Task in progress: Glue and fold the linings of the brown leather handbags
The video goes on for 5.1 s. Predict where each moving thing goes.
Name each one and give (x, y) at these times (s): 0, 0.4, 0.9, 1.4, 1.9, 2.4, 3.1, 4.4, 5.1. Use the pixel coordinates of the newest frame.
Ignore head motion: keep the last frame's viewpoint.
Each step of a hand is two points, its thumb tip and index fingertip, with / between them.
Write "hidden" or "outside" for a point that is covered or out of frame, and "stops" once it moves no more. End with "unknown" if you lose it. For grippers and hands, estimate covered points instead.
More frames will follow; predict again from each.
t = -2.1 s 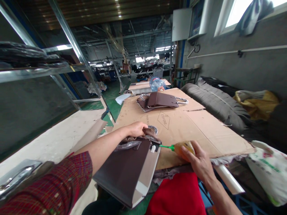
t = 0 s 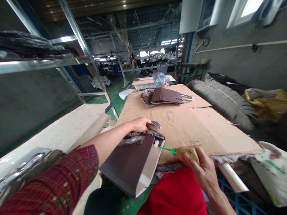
brown leather handbag with wrapped handles: (134, 158) (136, 159) (136, 158) (137, 159) (137, 158) (138, 158) (139, 159) (139, 153) (137, 160)
glue bottle with green nozzle: (186, 155) (183, 161) (183, 164) (184, 169) (184, 167) (181, 174) (179, 184) (186, 162) (190, 163)
left hand: (147, 132)/(150, 131) (146, 131)/(150, 131) (147, 132)/(151, 131) (147, 132)/(151, 131) (147, 132)/(152, 131) (147, 132)/(151, 131) (147, 132)/(151, 131) (123, 130)/(132, 131) (121, 144)/(133, 144)
right hand: (185, 155)/(186, 156) (183, 160)/(184, 162) (182, 165)/(182, 163) (184, 167)/(183, 166) (183, 168)/(183, 165) (181, 176)/(180, 172) (178, 182)/(178, 183) (185, 163)/(185, 159) (191, 162)/(195, 168)

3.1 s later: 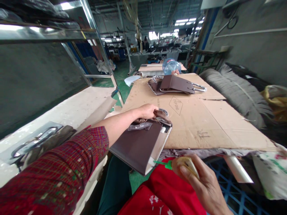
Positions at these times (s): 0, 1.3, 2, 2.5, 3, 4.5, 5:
brown leather handbag with wrapped handles: (143, 142) (147, 134) (146, 140) (145, 142) (145, 145) (144, 148) (143, 151)
glue bottle with green nozzle: (183, 167) (193, 149) (196, 150) (198, 150) (198, 151) (197, 157) (194, 161)
left hand: (153, 118)/(158, 117) (132, 111)/(141, 113) (130, 124)/(142, 125) (127, 128)/(140, 129) (127, 128)/(140, 130) (127, 129)/(138, 132) (126, 132)/(137, 135)
right hand: (183, 165)/(181, 166) (191, 150)/(191, 146) (198, 149)/(200, 155) (198, 146)/(202, 155) (197, 149)/(199, 154) (198, 155)/(196, 155) (196, 160)/(192, 158)

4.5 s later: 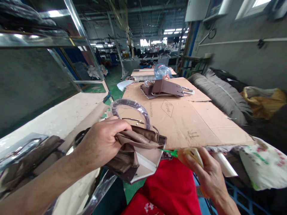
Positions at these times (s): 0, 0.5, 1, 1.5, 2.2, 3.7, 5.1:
brown leather handbag with wrapped handles: (136, 153) (135, 156) (135, 158) (133, 160) (132, 167) (130, 164) (132, 159)
glue bottle with green nozzle: (188, 157) (186, 161) (186, 167) (186, 168) (189, 172) (192, 179) (190, 169)
left hand: (118, 135)/(130, 137) (118, 139)/(128, 141) (120, 138)/(129, 141) (115, 140)/(128, 142) (114, 149)/(125, 153) (113, 165)/(124, 164) (112, 168)/(119, 168)
right hand: (188, 155)/(188, 156) (187, 160)/(184, 159) (187, 164)/(185, 163) (186, 165)/(185, 165) (187, 170)/(185, 170) (192, 177)/(190, 173) (189, 168)/(187, 172)

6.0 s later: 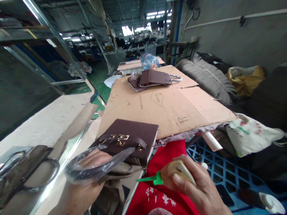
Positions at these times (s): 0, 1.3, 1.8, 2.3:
left hand: (105, 168)/(115, 164) (112, 162)/(119, 163) stops

